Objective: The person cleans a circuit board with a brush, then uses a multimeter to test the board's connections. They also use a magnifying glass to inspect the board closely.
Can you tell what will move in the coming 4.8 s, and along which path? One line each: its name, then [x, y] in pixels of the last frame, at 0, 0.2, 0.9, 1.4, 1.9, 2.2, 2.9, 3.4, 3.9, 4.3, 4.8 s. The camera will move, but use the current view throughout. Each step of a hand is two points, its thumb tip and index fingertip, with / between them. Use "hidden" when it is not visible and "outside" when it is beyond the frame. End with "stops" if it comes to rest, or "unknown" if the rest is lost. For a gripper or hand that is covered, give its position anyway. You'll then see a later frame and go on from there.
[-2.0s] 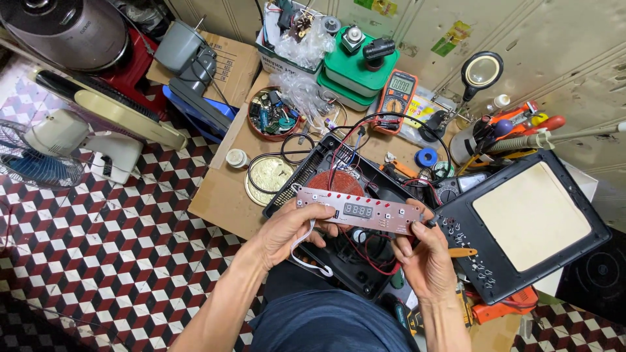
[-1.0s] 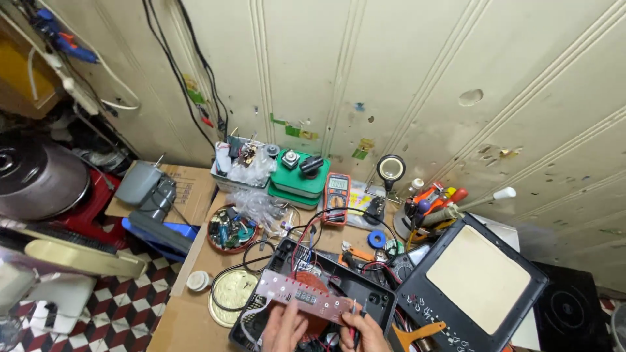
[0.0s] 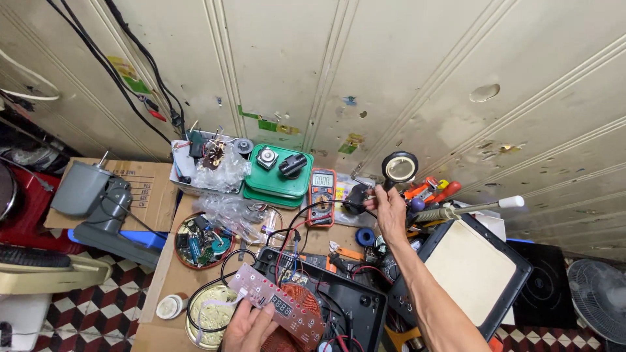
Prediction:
long circuit board with digit display: [279, 306] [285, 306] [294, 350] outside [295, 346] outside [308, 351] [307, 351] [304, 348] stops
black magnifying glass with stand: [400, 167] [382, 190] [405, 245] outside outside outside outside outside outside outside outside
left hand: [269, 308]/[263, 285] [277, 310]/[273, 287] outside/[286, 331] outside/[295, 341] outside/[292, 351] outside outside/[301, 347] outside/[302, 349] outside stops
right hand: [379, 187]/[372, 193] [370, 201]/[367, 201] [400, 271]/[397, 265] outside outside outside outside outside outside outside outside

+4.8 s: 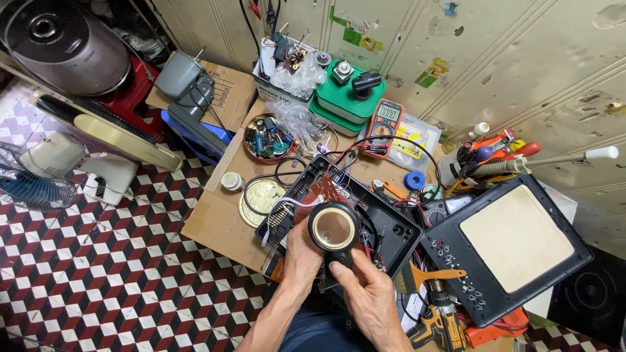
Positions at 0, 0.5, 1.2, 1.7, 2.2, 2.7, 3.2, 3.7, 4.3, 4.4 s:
long circuit board with digit display: [336, 215] [335, 218] [336, 227] [336, 229] [336, 232] [336, 234] [338, 216] [329, 218] [336, 223] [336, 223]
black magnifying glass with stand: [334, 228] [335, 229] [335, 232] [333, 234] [335, 233] [337, 232] [340, 232] [413, 212] [388, 211] [390, 211]
left hand: [334, 229]/[337, 222] [335, 230]/[337, 219] [336, 236]/[337, 230] [335, 237]/[334, 230] [338, 238]/[336, 230] [338, 237]/[334, 227] [323, 213]/[334, 205] [308, 207]/[313, 203] stops
right hand: [334, 269]/[333, 250] [336, 271]/[334, 253] [336, 275]/[334, 269] [334, 276]/[334, 268] [335, 275]/[336, 273] [337, 274]/[335, 266] [341, 275]/[340, 254] [410, 248]/[392, 252] [387, 246]/[373, 253] [389, 245]/[373, 253]

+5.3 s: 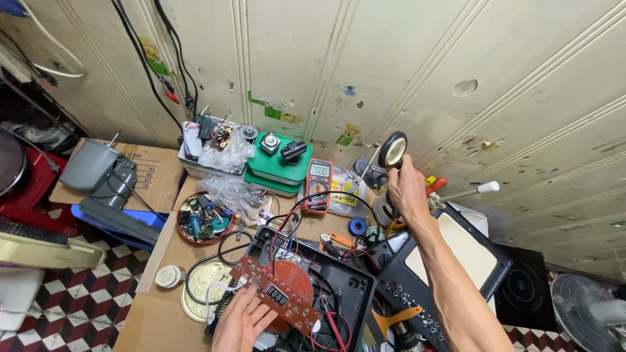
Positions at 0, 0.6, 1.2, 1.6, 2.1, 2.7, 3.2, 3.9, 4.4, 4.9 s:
long circuit board with digit display: [277, 295] [272, 280] [230, 298] [218, 312] [248, 285] [261, 285] [265, 289] [270, 289] stops
black magnifying glass with stand: [393, 151] [371, 154] [380, 160] stops
red and black multimeter probes: [334, 327] [334, 327] [334, 327] [335, 321] [369, 293] [331, 306] stops
left hand: [248, 290]/[257, 281] [249, 273]/[257, 269] [207, 293]/[209, 287] [208, 290]/[208, 281] [230, 272]/[236, 266] [237, 282]/[244, 276] [239, 290]/[244, 285] [240, 291]/[250, 283] stops
right hand: [394, 167]/[399, 165] [372, 169]/[380, 169] [375, 222]/[377, 217] [329, 325]/[344, 309] [365, 296]/[370, 291] [305, 318]/[298, 303] [312, 315]/[306, 301] [315, 314]/[310, 301] stops

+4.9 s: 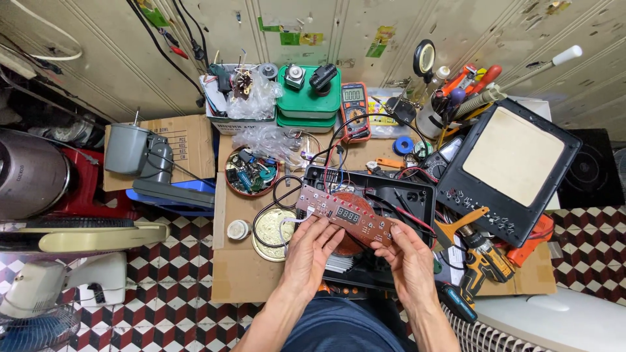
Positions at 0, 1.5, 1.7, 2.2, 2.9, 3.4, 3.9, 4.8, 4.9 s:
long circuit board with digit display: [346, 215] [351, 216] [351, 216] [351, 218] [349, 219] [343, 219] [333, 211] [338, 216] [337, 217]
left hand: [322, 221]/[324, 213] [324, 207]/[333, 196] [324, 208]/[332, 198] [323, 209]/[330, 200] [320, 210]/[327, 203] [327, 212]/[325, 200] [321, 212]/[323, 202] stops
right hand: [397, 228]/[386, 221] [377, 267]/[383, 245] [378, 266]/[386, 241] [378, 265]/[387, 239] [375, 265]/[384, 238] [371, 263]/[383, 232] [377, 252]/[387, 229] [390, 245]/[392, 227] [392, 245]/[393, 226]

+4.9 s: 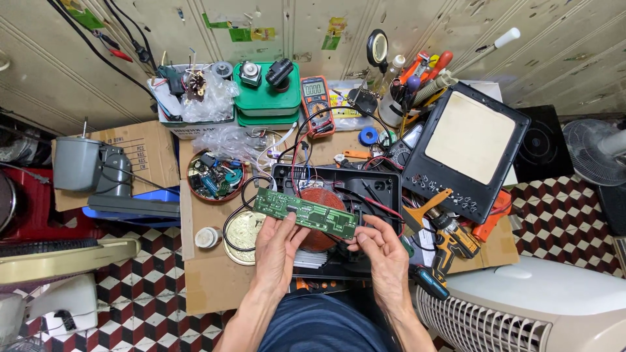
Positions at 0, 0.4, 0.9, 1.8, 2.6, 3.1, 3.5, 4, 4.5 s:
right hand: [362, 235]/[362, 217] [362, 235]/[361, 218] [361, 235]/[359, 219] [364, 233]/[357, 228] stops

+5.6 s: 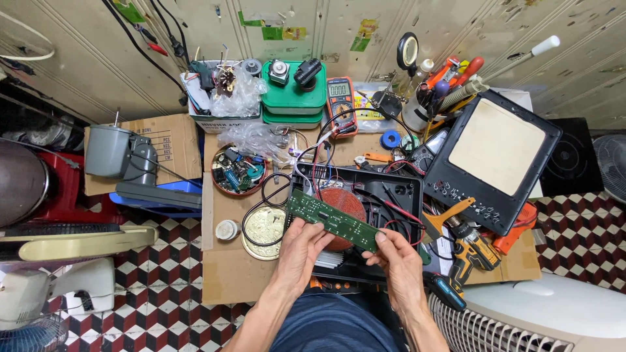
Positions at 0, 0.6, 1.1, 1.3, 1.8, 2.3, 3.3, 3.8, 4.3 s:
long circuit board with digit display: [333, 221] [317, 221] [324, 221] [327, 226] [330, 227] stops
left hand: [319, 223]/[322, 212] [304, 207]/[309, 186] [305, 213]/[307, 190] [302, 213]/[307, 200] [311, 214]/[315, 202] [311, 217]/[317, 201] [315, 219]/[318, 201] [314, 219]/[318, 200] [303, 214]/[310, 207]
right hand: [383, 236]/[375, 233] [352, 271]/[348, 252] [359, 264]/[357, 247] [371, 255]/[367, 241] [377, 248]/[368, 240] stops

